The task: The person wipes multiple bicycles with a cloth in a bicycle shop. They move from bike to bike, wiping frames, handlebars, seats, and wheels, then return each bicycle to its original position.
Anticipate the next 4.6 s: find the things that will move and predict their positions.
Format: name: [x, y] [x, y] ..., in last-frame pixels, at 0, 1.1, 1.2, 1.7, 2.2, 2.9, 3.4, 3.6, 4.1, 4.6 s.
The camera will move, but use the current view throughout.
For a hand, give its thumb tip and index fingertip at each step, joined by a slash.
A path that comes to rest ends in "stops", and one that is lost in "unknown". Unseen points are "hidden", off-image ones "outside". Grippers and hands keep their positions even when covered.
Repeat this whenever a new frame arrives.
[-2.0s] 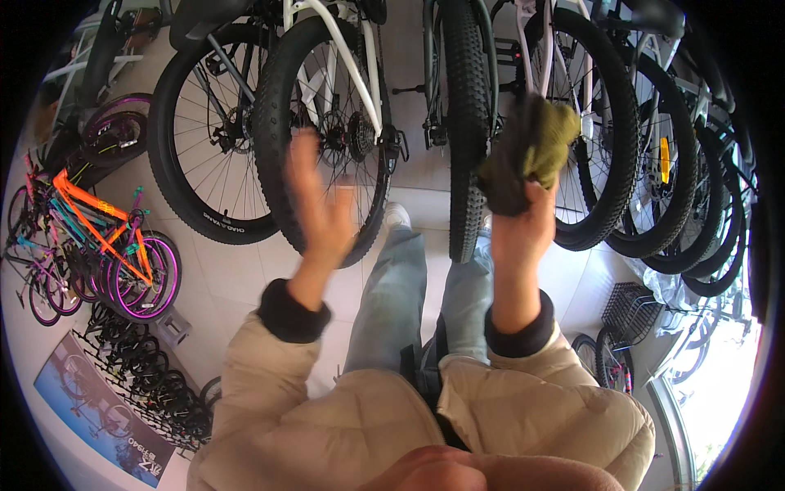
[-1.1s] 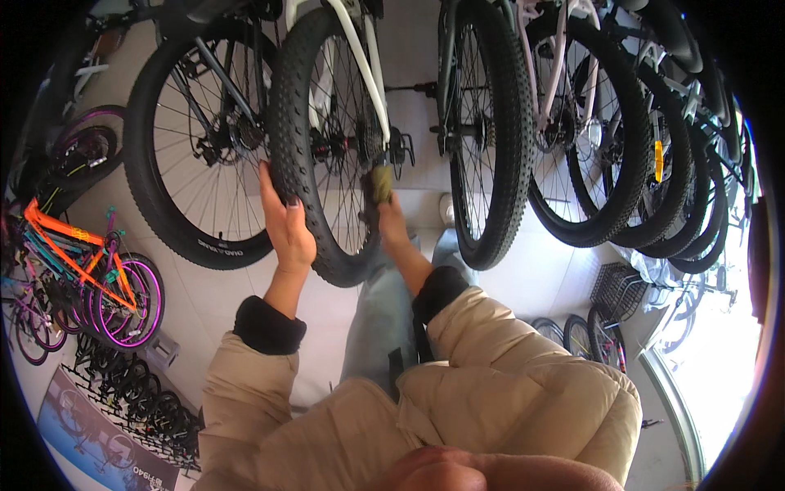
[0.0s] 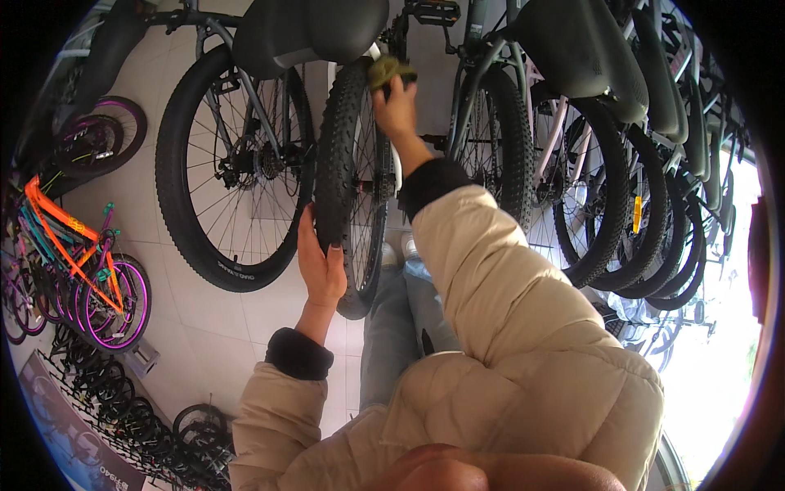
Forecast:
olive green cloth: [389, 75] [374, 124] [378, 155] [427, 231] [236, 246] [129, 199] [102, 165] [96, 147] [108, 71] [81, 56]
left hand: [337, 239]/[310, 206] [339, 225]/[309, 200] [341, 220]/[307, 197] [297, 301]/[271, 287] [276, 412]/[285, 412] [243, 383]/[247, 382] [207, 356]/[206, 350] [167, 329]/[165, 324] [115, 261]/[117, 259] [85, 203]/[91, 206]
right hand: [375, 89]/[388, 74] [374, 140]/[366, 128] [376, 166]/[369, 150] [434, 233]/[426, 217] [239, 250]/[236, 229] [120, 191]/[124, 185] [92, 157]/[99, 155] [87, 136]/[94, 134] [104, 57]/[108, 60] unknown

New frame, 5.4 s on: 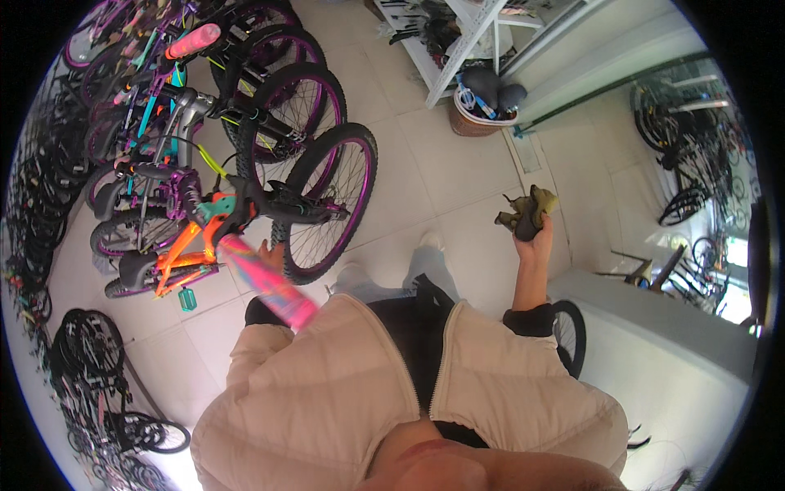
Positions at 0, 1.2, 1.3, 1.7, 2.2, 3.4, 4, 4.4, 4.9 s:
olive green cloth: [530, 212] [286, 163] [287, 176] [286, 181] [378, 137] [386, 131] [254, 92] [351, 79] [321, 138]
left hand: [279, 243]/[264, 239] [295, 210]/[271, 212] [291, 214]/[270, 218] [271, 210]/[267, 219] [270, 206]/[270, 216] [269, 209]/[276, 217] [273, 216]/[279, 223] [271, 213]/[277, 222] [268, 214]/[271, 221]
right hand: [543, 213]/[533, 201] [296, 182]/[288, 177] [297, 194]/[288, 189] [302, 184]/[295, 183] [384, 140]/[382, 134] [392, 133]/[385, 126] [272, 95]/[261, 91] [355, 85]/[355, 79] [328, 157]/[319, 151]

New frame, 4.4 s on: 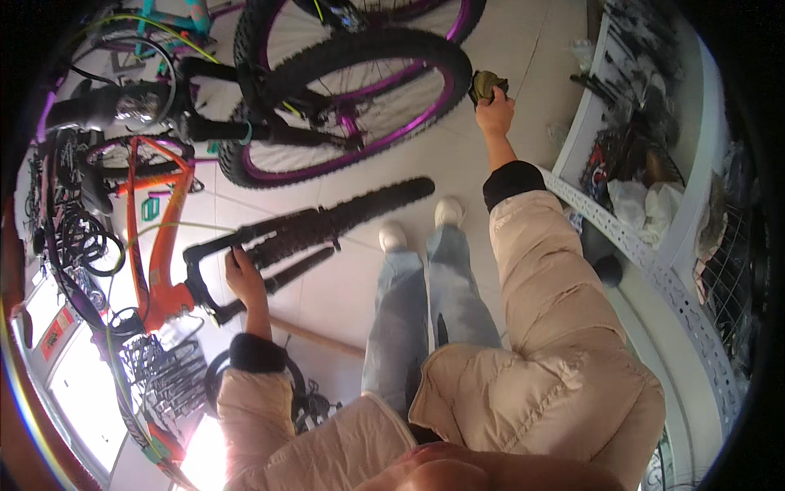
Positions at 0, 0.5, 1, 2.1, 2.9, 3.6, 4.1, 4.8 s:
olive green cloth: [486, 86] [358, 177] [376, 189] [267, 214] [421, 168] [450, 185] [470, 233] [451, 307]
left hand: [235, 249]/[243, 252] [232, 247]/[236, 245] [234, 242]/[240, 241] [222, 248]/[234, 245] [224, 241]/[227, 241] [222, 231]/[229, 232] [231, 219]/[224, 220] [264, 334]/[251, 322]
right hand: [481, 99]/[490, 88] [345, 213]/[338, 202] [394, 216]/[386, 201] [276, 263]/[274, 258] [423, 176]/[425, 166] [456, 194]/[450, 178] [480, 244]/[489, 229] [460, 314]/[466, 300]

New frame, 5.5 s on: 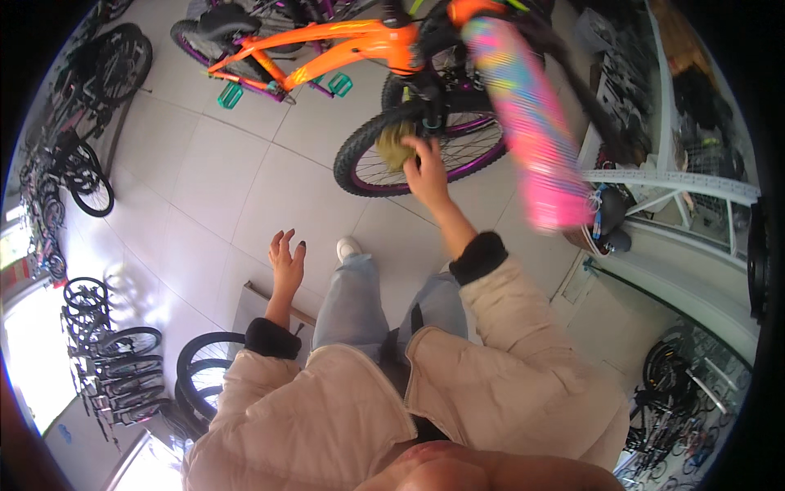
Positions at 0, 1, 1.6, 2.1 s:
olive green cloth: [396, 144] [380, 127] [334, 128] [206, 95]
left hand: [301, 247]/[291, 231] [265, 294]/[265, 286] [219, 271]/[220, 265] [149, 227]/[152, 223]
right hand: [411, 162]/[406, 146] [394, 126]/[386, 122] [344, 132]/[336, 121] [212, 89]/[214, 79]

